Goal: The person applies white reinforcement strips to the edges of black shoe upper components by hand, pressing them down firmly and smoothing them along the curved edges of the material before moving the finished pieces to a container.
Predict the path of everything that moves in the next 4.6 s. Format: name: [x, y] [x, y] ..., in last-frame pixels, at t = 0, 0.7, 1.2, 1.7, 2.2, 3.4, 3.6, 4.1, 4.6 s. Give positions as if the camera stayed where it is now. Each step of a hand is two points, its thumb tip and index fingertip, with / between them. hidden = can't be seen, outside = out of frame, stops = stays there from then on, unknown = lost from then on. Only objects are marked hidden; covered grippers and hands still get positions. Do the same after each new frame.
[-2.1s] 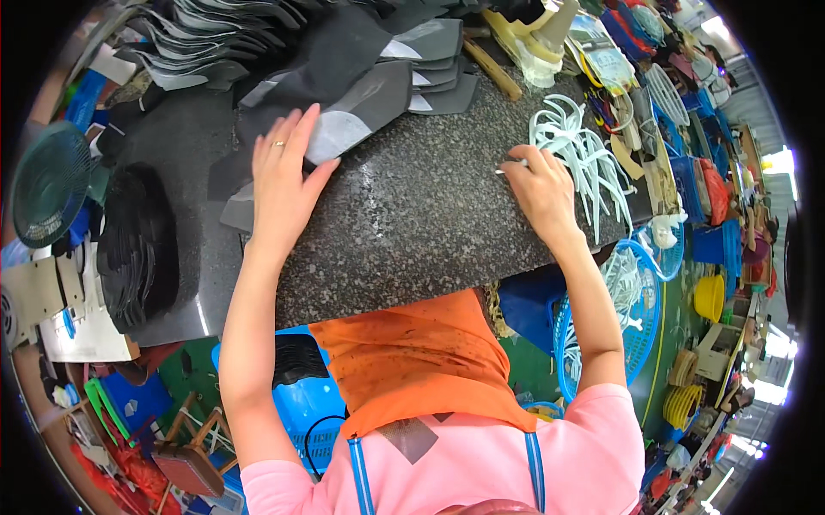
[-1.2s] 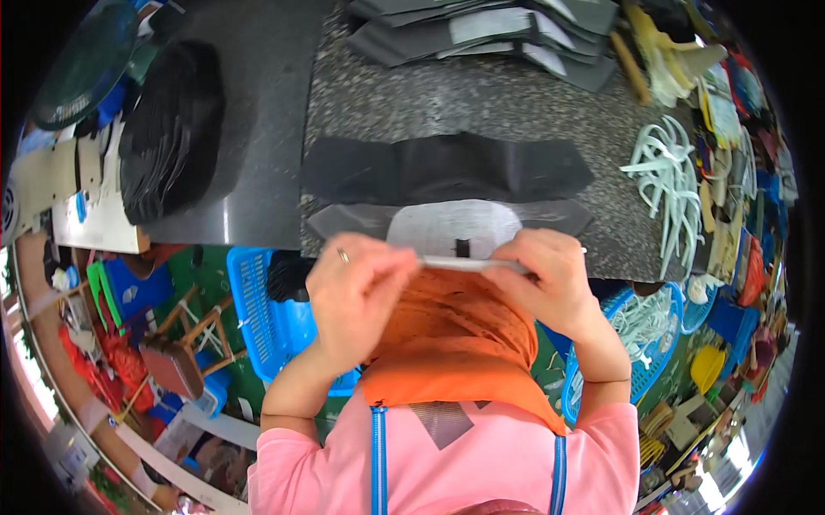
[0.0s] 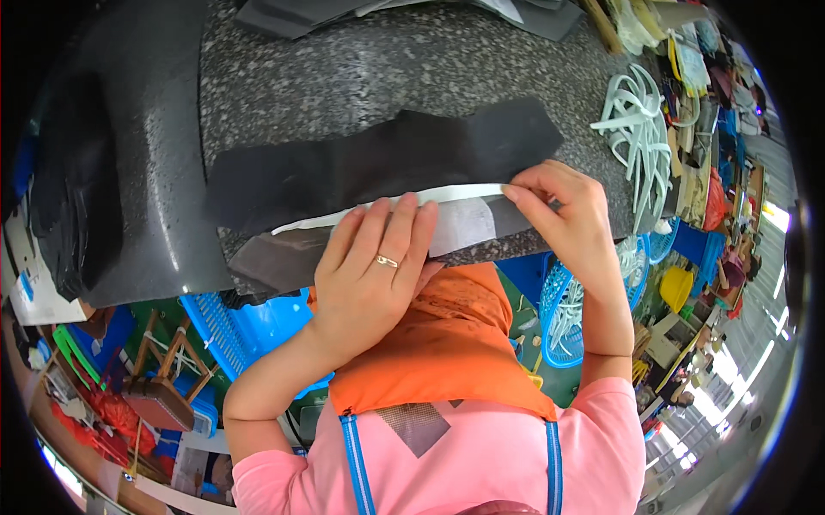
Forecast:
black shoe upper with grey lining: [393, 191] [395, 187] [402, 181] [377, 189] [391, 237] [381, 230] [373, 237] [371, 239] [406, 240]
white reinforcement strip: [397, 201] [407, 197] [414, 196] [369, 211] [531, 198] [318, 218] [312, 216] [519, 197] [522, 198]
left hand: [421, 262]/[435, 208] [426, 255]/[425, 231] [430, 258]/[442, 198] [398, 252]/[396, 238] [332, 267]/[326, 244] [340, 299]/[341, 283] [338, 296]/[332, 277] [245, 277]/[233, 260] [361, 302]/[339, 235]
right hand: [512, 193]/[518, 189] [516, 167]/[529, 169] [510, 185]/[528, 186] [462, 172]/[461, 92] [407, 282]/[374, 259] [392, 224]/[376, 207] [389, 238]/[360, 214] [384, 284]/[357, 258] [469, 314]/[440, 282]

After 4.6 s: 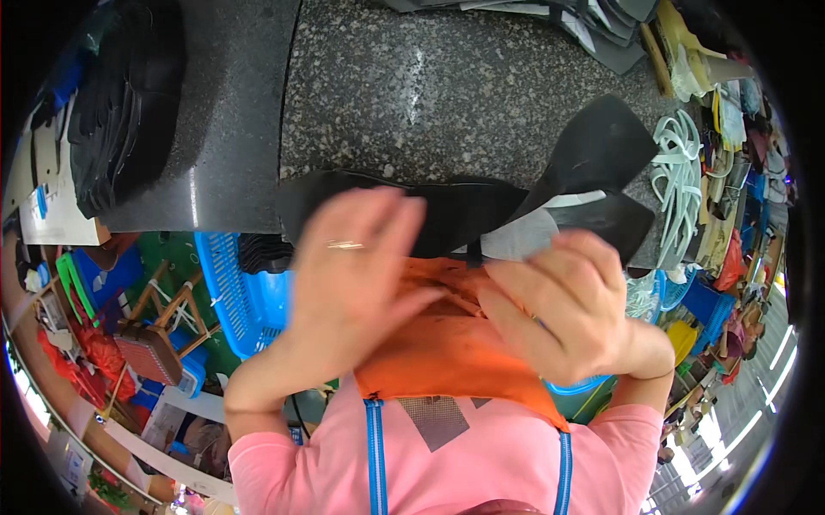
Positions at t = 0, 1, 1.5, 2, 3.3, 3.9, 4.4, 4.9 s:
black shoe upper with grey lining: [467, 216] [464, 198] [465, 191] [471, 197] [489, 207] [461, 205] [466, 192] [473, 207]
white reinforcement strip: [575, 200] hidden hidden hidden hidden hidden [565, 162] hidden
left hand: [400, 277]/[399, 202] [498, 242]/[508, 220] [491, 246]/[514, 220] [462, 219]/[465, 202] [460, 245]/[482, 223] [560, 220]/[566, 194] [549, 142]/[531, 146] [553, 207]/[569, 188]
right hand: [507, 302]/[491, 262] [566, 175]/[569, 159] [556, 197]/[563, 156] [507, 221]/[512, 213] [510, 263]/[507, 241] [583, 192]/[586, 206] [568, 169]/[579, 156] [581, 177]/[582, 136]

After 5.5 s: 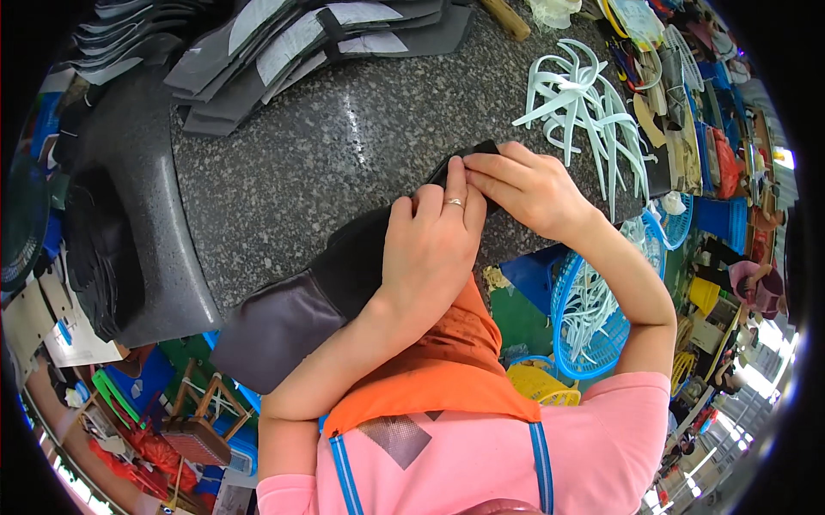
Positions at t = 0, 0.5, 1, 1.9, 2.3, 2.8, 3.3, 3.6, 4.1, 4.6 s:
black shoe upper with grey lining: [363, 251] [376, 235] [374, 232] [377, 235] [347, 247] [357, 244] [382, 235] [376, 235] [388, 241] [386, 231]
left hand: [452, 217]/[459, 190] [389, 291]/[393, 247] [402, 275]/[423, 238] [359, 287]/[378, 259] [434, 234]/[429, 202] [420, 230]/[427, 202] [377, 280]/[384, 254] [352, 287]/[374, 259] [353, 281]/[377, 260] [381, 277]/[417, 243]
right hand: [496, 197]/[471, 173] [482, 212]/[454, 190] [494, 222]/[466, 207] [426, 267]/[408, 259] [473, 203]/[453, 184] [475, 216]/[454, 196] [424, 254]/[409, 241] [412, 255]/[402, 246] [457, 277]/[433, 255] [465, 284]/[456, 275]

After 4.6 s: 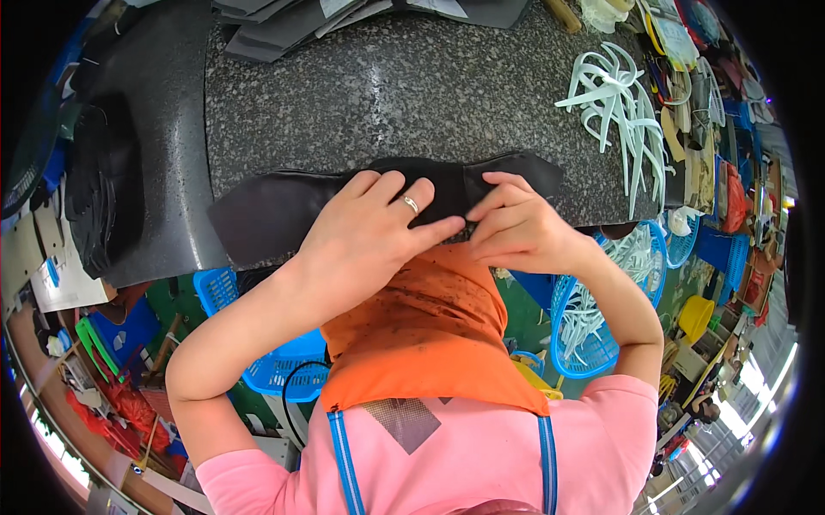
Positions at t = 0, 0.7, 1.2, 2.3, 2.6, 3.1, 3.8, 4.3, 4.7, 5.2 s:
black shoe upper with grey lining: [415, 187] [399, 205] [411, 209] [351, 206] [339, 218] [296, 211] [293, 210] [278, 204] [306, 204] [303, 202]
left hand: [404, 233]/[446, 203] [332, 263]/[360, 231] [317, 267]/[338, 242] [255, 175]/[296, 229] [253, 168]/[288, 232] [403, 297]/[395, 210] [401, 249]/[382, 160] [374, 168]/[373, 173] [427, 252]/[405, 162] [435, 303]/[456, 244]
right hand: [487, 252]/[479, 241] [441, 247]/[423, 220] [421, 254]/[403, 245] [400, 266]/[387, 226] [398, 257]/[375, 186] [437, 214]/[403, 183] [469, 203]/[451, 181] [430, 190]/[429, 144] [445, 160]/[440, 121] [453, 156]/[440, 123]

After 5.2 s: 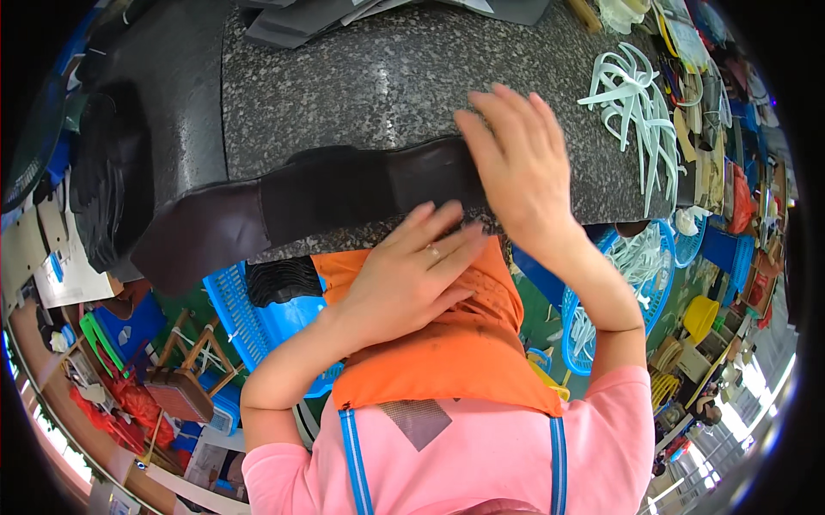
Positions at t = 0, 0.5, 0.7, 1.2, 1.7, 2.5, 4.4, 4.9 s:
black shoe upper with grey lining: [329, 191] [357, 182] [348, 177] [351, 181] [327, 149] [116, 163] hidden hidden
stack of folded black shoe uppers: [113, 174] [113, 174] [113, 174] [113, 174] [113, 174] [146, 145] [278, 284] [278, 284]
left hand: [458, 297]/[482, 238] [323, 227]/[339, 197] [330, 224]/[344, 200] [328, 222]/[341, 203] [348, 230]/[324, 150] [94, 157]/[101, 175] outside [361, 15]/outside
right hand: [483, 150]/[472, 116] [453, 232]/[441, 163] [390, 220]/[368, 188] [431, 238]/[418, 220] [385, 204]/[376, 191] [212, 154]/[217, 120] unknown

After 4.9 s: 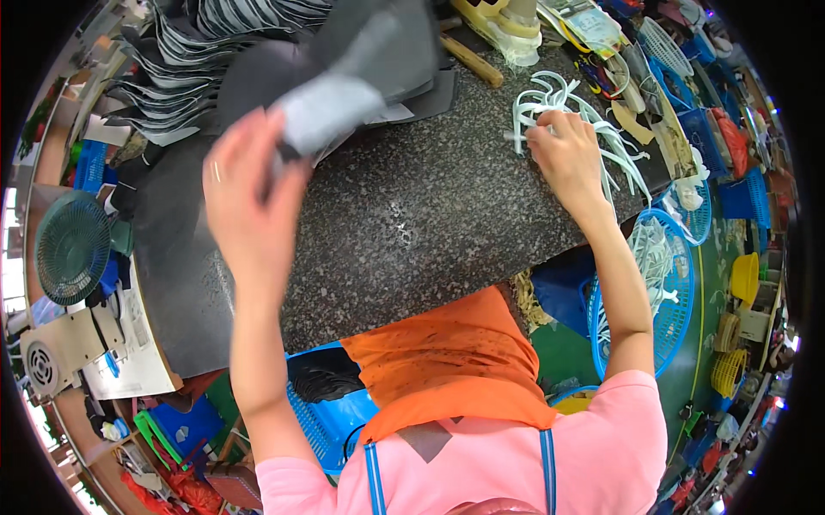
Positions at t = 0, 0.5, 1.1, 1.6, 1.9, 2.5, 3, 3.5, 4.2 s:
black shoe upper with grey lining: [329, 97] [378, 271] [378, 271] [381, 276] [379, 277] [381, 276] [385, 269] [382, 267] [364, 262]
white reinforcement strip: [528, 131] [431, 296] [380, 297] [387, 285] [392, 284] [397, 277] [404, 276] [395, 272] [378, 268]
left hand: [306, 168]/[293, 123] [422, 319]/[407, 283] [316, 309]/[292, 291] [383, 336]/[361, 296] [414, 333]/[409, 298] [415, 328]/[408, 301] [431, 322]/[421, 275] [400, 318]/[393, 292] [322, 325]/[318, 300]
right hand: [538, 140]/[529, 128] [459, 288]/[453, 277] [411, 297]/[423, 291] [418, 273]/[434, 265] [437, 275]/[440, 266] [439, 250]/[450, 248] [455, 257]/[470, 252] [474, 230]/[501, 215] [378, 317]/[361, 300]

